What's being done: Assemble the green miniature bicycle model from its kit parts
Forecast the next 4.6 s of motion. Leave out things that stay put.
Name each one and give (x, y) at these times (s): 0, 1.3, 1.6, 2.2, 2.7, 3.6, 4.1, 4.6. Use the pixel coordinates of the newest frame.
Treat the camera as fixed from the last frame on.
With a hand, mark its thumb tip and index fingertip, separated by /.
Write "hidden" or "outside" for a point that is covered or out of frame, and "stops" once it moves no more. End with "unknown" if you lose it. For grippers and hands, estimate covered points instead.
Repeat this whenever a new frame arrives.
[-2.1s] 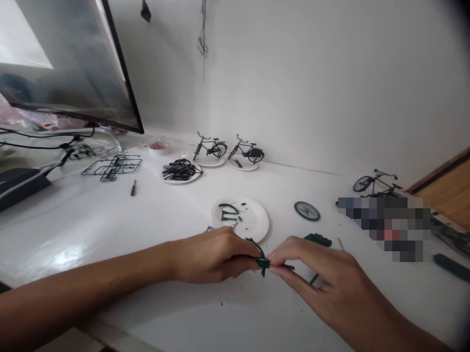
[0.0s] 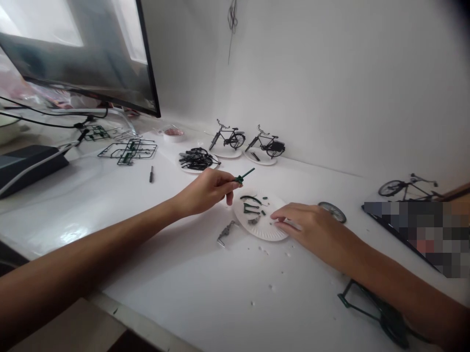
green front fork with fender: (239, 179) (241, 185) (289, 205) (362, 242) (353, 240) (351, 249) (354, 251) (228, 156)
left hand: (241, 184)/(231, 203) (244, 191)/(234, 208) (297, 212)/(293, 232) (372, 252)/(375, 276) (356, 250)/(355, 274) (356, 262)/(351, 289) (369, 269)/(367, 295) (232, 160)/(234, 167)
right hand: (278, 221)/(272, 221) (271, 204)/(268, 208) (341, 216)/(362, 222) (391, 251)/(422, 266) (375, 248)/(401, 259) (361, 249)/(378, 252) (370, 243)/(373, 247) (350, 227)/(348, 225)

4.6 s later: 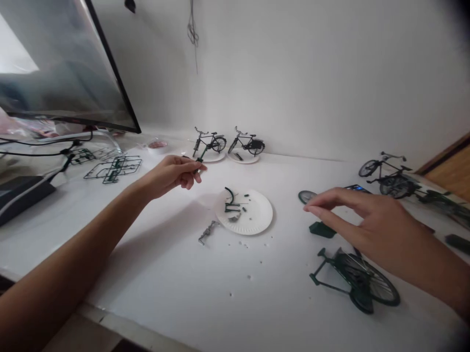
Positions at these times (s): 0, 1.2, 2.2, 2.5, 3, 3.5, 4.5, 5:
green front fork with fender: (200, 160) (199, 167) (318, 237) (307, 236) (305, 237) (297, 222) (297, 222) (300, 218)
thin black screwdriver: (355, 241) (355, 241) (457, 235) (365, 257) (357, 261) (354, 241) (334, 237) (325, 235)
left hand: (204, 164)/(208, 170) (202, 172)/(206, 177) (328, 245)/(330, 259) (317, 243)/(315, 265) (316, 244)/(310, 270) (303, 231)/(300, 254) (299, 230)/(297, 252) (299, 226)/(289, 239)

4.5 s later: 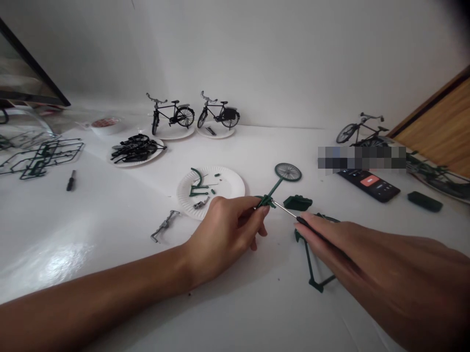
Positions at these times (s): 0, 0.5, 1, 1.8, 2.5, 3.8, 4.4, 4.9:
green front fork with fender: (267, 200) (269, 195) (278, 187) (278, 201) (285, 208) (277, 214) (273, 218) (274, 217)
thin black screwdriver: (304, 213) (293, 211) (292, 205) (282, 212) (285, 214) (294, 232) (284, 227) (287, 223)
left hand: (268, 209)/(266, 234) (267, 205)/(258, 221) (270, 203)/(258, 220) (270, 219)/(263, 239) (274, 228)/(266, 251) (267, 230)/(260, 252) (253, 236)/(253, 251) (258, 240)/(254, 253)

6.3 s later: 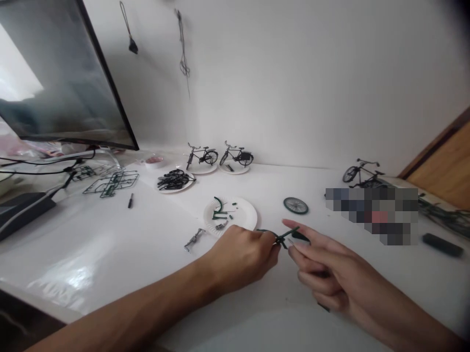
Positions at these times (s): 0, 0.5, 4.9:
green front fork with fender: (281, 239) (281, 252) (281, 252)
green bicycle frame with rear wheel: (346, 263) (346, 263) (356, 281)
left hand: (276, 245)/(263, 251) (268, 241)/(252, 243) (272, 251)/(283, 236)
right hand: (294, 235)/(287, 223) (356, 224)/(345, 215) (334, 254)/(325, 238)

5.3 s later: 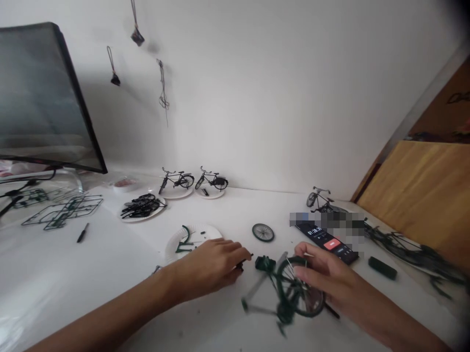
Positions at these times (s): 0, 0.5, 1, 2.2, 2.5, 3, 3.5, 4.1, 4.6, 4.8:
green front fork with fender: (241, 263) (222, 241) (234, 268) (231, 289) (232, 293) (240, 288) (248, 294) (256, 300) (264, 289) (259, 289)
green bicycle frame with rear wheel: (286, 291) (257, 261) (258, 322) (270, 340) (263, 348) (261, 346) (266, 349) outside outside outside
spoked miniature front wheel: (263, 232) (263, 232) (263, 232) (263, 232) (263, 232) (263, 232) (263, 232) (267, 234) (240, 226) (234, 261)
left hand: (238, 269)/(248, 265) (224, 225)/(228, 234) (253, 266)/(249, 271) (245, 261)/(242, 272) (245, 263)/(245, 274) (243, 271)/(245, 261) (245, 276)/(247, 276) (264, 244)/(275, 232) (248, 221)/(241, 230) (240, 244)/(232, 259)
right hand: (291, 266)/(291, 262) (276, 262)/(275, 263) (261, 299)/(251, 283) (257, 274)/(250, 271) (251, 278)/(246, 286) (250, 278)/(248, 294) (253, 278)/(244, 281) (260, 290)/(253, 286) (265, 277)/(255, 271) (261, 276)/(251, 273)

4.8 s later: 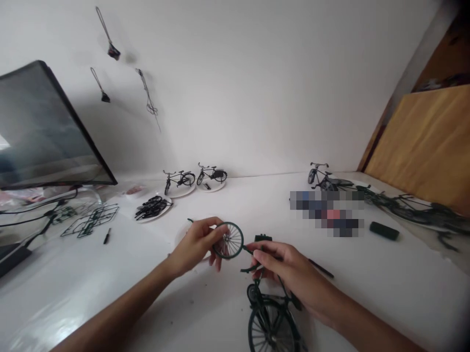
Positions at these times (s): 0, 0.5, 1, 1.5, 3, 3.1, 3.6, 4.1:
green front fork with fender: (252, 261) (243, 279) (244, 281) (245, 280) (244, 285) (245, 284) (248, 272) (247, 273)
green bicycle frame with rear wheel: (269, 310) (263, 325) (265, 330) (266, 333) (269, 337) (268, 338) (267, 324) (266, 328)
spoked miniature front wheel: (228, 241) (232, 262) (233, 265) (233, 266) (234, 268) (233, 267) (237, 258) (236, 258)
left hand: (231, 225)/(228, 239) (238, 245)/(237, 261) (240, 249)/(240, 264) (240, 250)/(240, 264) (242, 259)/(238, 277) (233, 247)/(228, 265) (187, 224)/(189, 224) (184, 220)/(192, 220)
right hand: (252, 250)/(246, 250) (242, 263)/(234, 272) (243, 264)/(233, 270) (243, 264)/(234, 273) (245, 270)/(238, 279) (245, 270)/(241, 282) (247, 261)/(247, 275) (246, 260)/(246, 274)

